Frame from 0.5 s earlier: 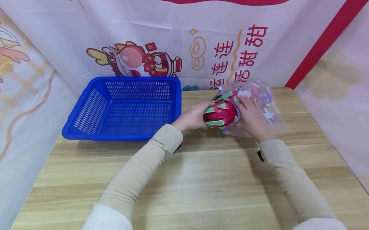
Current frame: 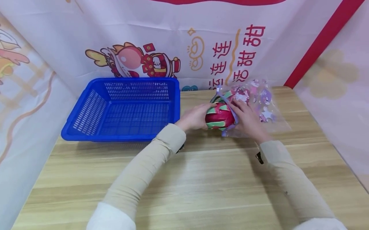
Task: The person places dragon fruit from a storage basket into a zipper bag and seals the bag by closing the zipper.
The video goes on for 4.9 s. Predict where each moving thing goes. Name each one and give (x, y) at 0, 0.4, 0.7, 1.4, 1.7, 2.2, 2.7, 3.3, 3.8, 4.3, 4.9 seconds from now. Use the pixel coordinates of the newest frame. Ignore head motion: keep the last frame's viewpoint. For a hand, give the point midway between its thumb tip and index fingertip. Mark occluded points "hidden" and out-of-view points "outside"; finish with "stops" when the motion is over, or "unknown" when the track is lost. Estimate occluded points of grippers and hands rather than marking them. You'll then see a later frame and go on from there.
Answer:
clear patterned zipper bag: (254, 106) (253, 106) (253, 105) (252, 101) (252, 101) (252, 100) (252, 100) (250, 100) stops
red and green dragon fruit: (221, 116) (224, 115) (224, 114) (224, 112) (225, 110) (224, 108) (225, 107) (228, 111) (228, 114) (230, 111) (232, 110)
left hand: (210, 117) (213, 116) (215, 115) (218, 114) (213, 108) (209, 103) (206, 102) (206, 105) (204, 107) (207, 106) (207, 108)
right hand: (226, 116) (234, 116) (232, 114) (229, 114) (230, 112) (228, 108) (225, 108) (224, 112) (230, 113) (228, 112) (225, 112)

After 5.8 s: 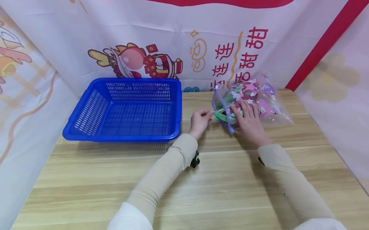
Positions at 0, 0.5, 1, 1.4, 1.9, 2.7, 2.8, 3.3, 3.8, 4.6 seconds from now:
clear patterned zipper bag: (251, 102) (252, 102) (252, 101) (247, 100) (249, 105) (236, 105) (237, 105) (235, 103) (234, 97) (229, 100)
red and green dragon fruit: (236, 112) (240, 112) (242, 111) (251, 108) (255, 112) (249, 109) (249, 107) (246, 106) (247, 101) (241, 105)
red and green dragon fruit: (247, 91) (247, 91) (247, 91) (241, 96) (234, 102) (218, 115) (219, 116) (218, 113) (214, 114) (208, 117)
left hand: (210, 112) (215, 115) (214, 111) (209, 102) (204, 92) (210, 91) (212, 92) (208, 83) (197, 69) (199, 67)
right hand: (230, 118) (227, 116) (230, 114) (244, 98) (260, 91) (264, 90) (262, 94) (270, 94) (282, 73) (274, 75)

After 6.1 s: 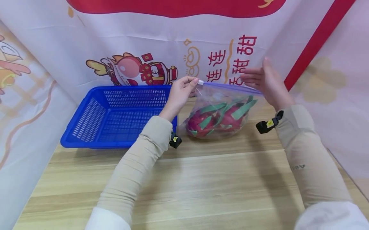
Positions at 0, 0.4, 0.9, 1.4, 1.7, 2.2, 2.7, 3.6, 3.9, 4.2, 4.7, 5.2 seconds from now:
left hand: (196, 80) (197, 83) (198, 83) (199, 82) (209, 82) (204, 82) (201, 83) (212, 92) (210, 94) (209, 93) (210, 91) (220, 96)
right hand: (248, 64) (206, 79) (200, 85) (210, 87) (210, 87) (208, 88) (218, 91) (217, 95) (218, 95) (227, 96) (232, 95) (233, 94)

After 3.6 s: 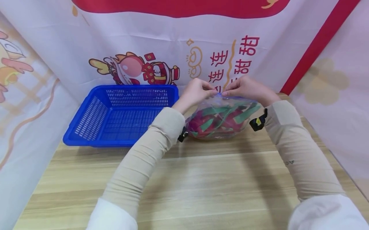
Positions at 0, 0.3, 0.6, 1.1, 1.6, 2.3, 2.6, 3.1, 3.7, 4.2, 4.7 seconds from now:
left hand: (214, 93) (212, 94) (211, 93) (212, 91) (222, 96) (219, 95) (218, 96) (216, 96) (215, 96) (214, 96) (212, 96)
right hand: (219, 95) (220, 95) (229, 97) (234, 95) (235, 95) (244, 95) (246, 97) (252, 96) (257, 97) stops

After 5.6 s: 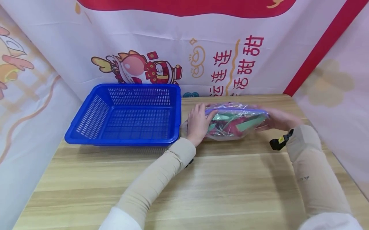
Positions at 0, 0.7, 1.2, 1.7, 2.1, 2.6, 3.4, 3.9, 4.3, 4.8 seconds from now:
clear patterned zipper bag: (229, 121) (229, 120) (226, 119) (226, 119) (225, 119) (225, 120) (223, 119) (224, 118) (230, 114) (236, 113)
red and green dragon fruit: (237, 126) (238, 124) (237, 120) (237, 120) (237, 119) (237, 120) (235, 118) (236, 117) (243, 114) (249, 113)
red and green dragon fruit: hidden hidden hidden hidden (203, 115) (202, 115) (202, 114) (203, 113) (209, 109) (216, 107)
left hand: (211, 108) (206, 107) (207, 110) (205, 108) (206, 110) (206, 111) (206, 113) (205, 112) (211, 108) (217, 107)
right hand: (246, 109) (246, 110) (242, 110) (240, 113) (240, 114) (238, 118) (235, 117) (237, 117) (244, 113) (251, 112)

